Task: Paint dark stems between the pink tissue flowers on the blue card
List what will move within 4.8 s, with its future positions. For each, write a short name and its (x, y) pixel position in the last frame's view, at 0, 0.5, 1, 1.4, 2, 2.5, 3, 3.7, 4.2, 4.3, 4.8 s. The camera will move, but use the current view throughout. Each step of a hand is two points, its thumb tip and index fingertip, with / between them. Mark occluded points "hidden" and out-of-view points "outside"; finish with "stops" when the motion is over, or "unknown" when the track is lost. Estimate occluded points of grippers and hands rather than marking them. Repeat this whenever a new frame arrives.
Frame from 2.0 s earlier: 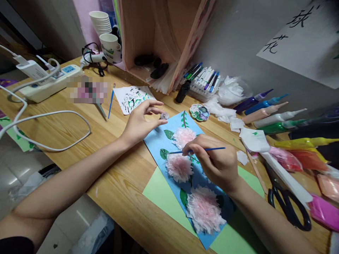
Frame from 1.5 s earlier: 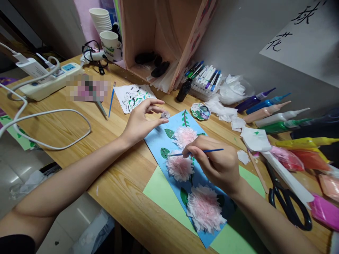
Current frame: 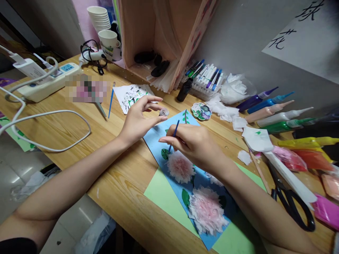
thin blue paintbrush: (173, 138) (206, 123) (236, 113) (222, 118) (192, 132) (183, 135) (186, 133) (183, 142) (182, 143) (186, 142) hidden
small clear cap of black ink: (164, 113) (164, 113) (171, 126) (171, 126) (162, 113) (162, 114) (163, 114) (162, 114) (163, 113) (163, 114) (168, 120)
left hand: (167, 118)/(162, 101) (167, 119)/(162, 101) (174, 133)/(173, 109) (175, 133)/(174, 109) (165, 118)/(159, 102) (165, 118)/(160, 102) (166, 119)/(160, 102) (166, 118)/(161, 102) (166, 118)/(161, 102) (166, 118)/(160, 102) (171, 124)/(167, 105)
right hand: (159, 140)/(170, 143) (192, 120)/(188, 131) (230, 106)/(212, 119) (210, 113)/(201, 125) (185, 122)/(185, 139) (176, 128)/(180, 142) (179, 125)/(183, 139) (171, 140)/(178, 150) (171, 140)/(179, 151) (176, 138)/(181, 150) unknown

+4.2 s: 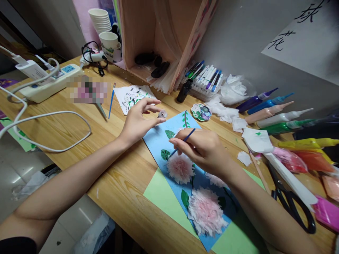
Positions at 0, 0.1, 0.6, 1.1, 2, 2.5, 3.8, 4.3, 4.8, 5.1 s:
thin blue paintbrush: (181, 144) (185, 143) hidden (305, 194) (242, 147) hidden hidden (267, 161) (251, 162) (250, 160)
small clear cap of black ink: (163, 114) (163, 115) (167, 120) (172, 123) (189, 134) (253, 126) (231, 119) (224, 111) (226, 120) (225, 120)
left hand: (166, 119)/(161, 103) (165, 119)/(160, 103) (171, 125)/(167, 106) (176, 128)/(173, 109) (188, 138)/(195, 119) (249, 136)/(265, 123) (227, 125)/(239, 117) (227, 118)/(229, 109) (225, 125)/(233, 117) (226, 126)/(231, 119)

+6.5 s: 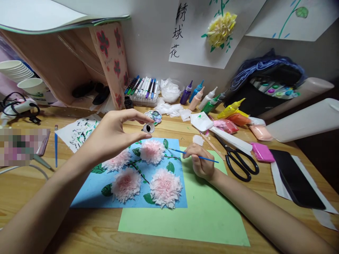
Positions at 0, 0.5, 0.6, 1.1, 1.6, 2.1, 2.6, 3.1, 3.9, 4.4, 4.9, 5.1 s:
thin blue paintbrush: (193, 155) (200, 153) (204, 153) (192, 161) (192, 160) (195, 148) (193, 148) (199, 147) (196, 140) (194, 147) (193, 150) (193, 150)
small clear cap of black ink: (148, 128) (151, 131) (152, 134) (155, 140) (155, 141) (151, 134) (152, 134) (151, 134) stops
left hand: (151, 133)/(153, 124) (153, 135)/(155, 127) (154, 138)/(157, 130) (153, 141)/(161, 139) (155, 143)/(163, 141) (151, 137)/(156, 131) (152, 138)/(157, 132) (153, 137)/(156, 131) stops
right hand: (193, 156)/(185, 159) (202, 154)/(192, 156) (210, 156)/(199, 155) (195, 168)/(187, 166) (194, 166)/(186, 164) (195, 147)/(189, 149) (191, 147)/(185, 150) (201, 144)/(194, 147) (201, 136)/(194, 141) (194, 146)/(187, 149) (192, 149)/(186, 152) (193, 149)/(188, 153)

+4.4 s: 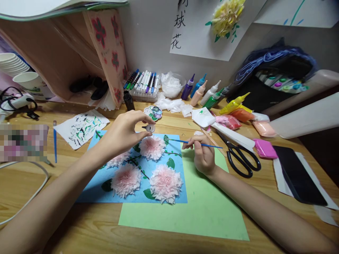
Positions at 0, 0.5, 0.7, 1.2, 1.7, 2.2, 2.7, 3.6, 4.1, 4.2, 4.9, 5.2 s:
thin blue paintbrush: (195, 143) (194, 146) (194, 146) (197, 144) (199, 142) (194, 149) (202, 150) (204, 162) (202, 160) (205, 161) (207, 158) (217, 152)
small clear cap of black ink: (150, 128) (151, 127) (151, 127) (150, 128) (150, 128) (150, 128) (152, 129) (160, 143) stops
left hand: (151, 133)/(154, 125) (152, 132)/(155, 124) (153, 132)/(155, 125) (152, 132)/(154, 125) (152, 131)/(155, 125) (152, 131)/(155, 125) (152, 133)/(155, 127) (155, 145)/(165, 143) (155, 145)/(166, 144) (155, 145)/(166, 144) (157, 146)/(166, 144) (156, 144)/(164, 142)
right hand: (195, 142)/(188, 145) (193, 145)/(187, 148) (194, 145)/(188, 149) (199, 141)/(191, 147) (201, 139)/(194, 145) (193, 147)/(187, 152) (205, 148)/(197, 154) (200, 160)/(192, 164) (199, 159)/(191, 162) (202, 159)/(193, 163) (205, 157)/(195, 161) (224, 149)/(211, 156)

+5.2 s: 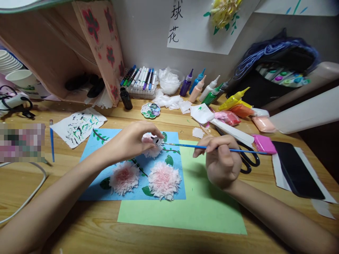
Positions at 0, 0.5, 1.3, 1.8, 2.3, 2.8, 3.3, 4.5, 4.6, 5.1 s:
thin blue paintbrush: (215, 148) (212, 174) (208, 173) (211, 179) (212, 170) (206, 168) (209, 160) (208, 168) (209, 168) (207, 158)
small clear cap of black ink: (157, 140) (152, 134) stops
left hand: (154, 142)/(161, 139) (151, 137)/(155, 132) stops
right hand: (222, 145)/(208, 153) (211, 176)/(196, 175) (206, 173)/(194, 174) (208, 179)/(195, 180) (214, 169)/(200, 174) (206, 168)/(194, 170) (215, 156)/(203, 164) (208, 166)/(196, 171) (210, 167)/(197, 172) (211, 153)/(201, 162)

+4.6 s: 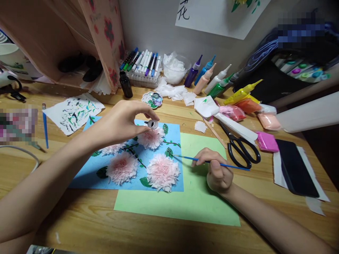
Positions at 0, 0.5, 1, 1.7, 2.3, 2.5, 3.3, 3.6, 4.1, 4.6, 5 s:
thin blue paintbrush: (210, 162) (209, 152) (212, 156) (218, 159) (238, 132) (215, 107) (181, 116) (249, 119) (302, 146) (259, 147) (257, 148)
small clear cap of black ink: (153, 124) (153, 124) (153, 124) (153, 125) (71, 128) (72, 114) (77, 111) (79, 106) (150, 121) (155, 132) (151, 134)
blue card with pink tissue flowers: (132, 154) (132, 154) (132, 154) (132, 154) (132, 154) (132, 154) (132, 155) (167, 154) (216, 138) (194, 144) (190, 143)
left hand: (152, 126)/(157, 121) (152, 127)/(157, 122) (152, 127)/(157, 122) (153, 127)/(157, 122) (78, 133)/(78, 120) (80, 118)/(79, 108) (82, 114)/(83, 106) (86, 110)/(86, 100) (158, 128)/(156, 116) (160, 137)/(158, 128) (157, 139)/(156, 130)
right hand: (212, 161)/(197, 166) (214, 147)/(202, 156) (218, 153)/(204, 159) (224, 157)/(209, 163) (228, 130)/(209, 124) (199, 96)/(184, 100) (175, 129)/(180, 127) (229, 136)/(230, 137) (270, 154)/(272, 159) (236, 159)/(242, 165) (240, 149)/(246, 160)

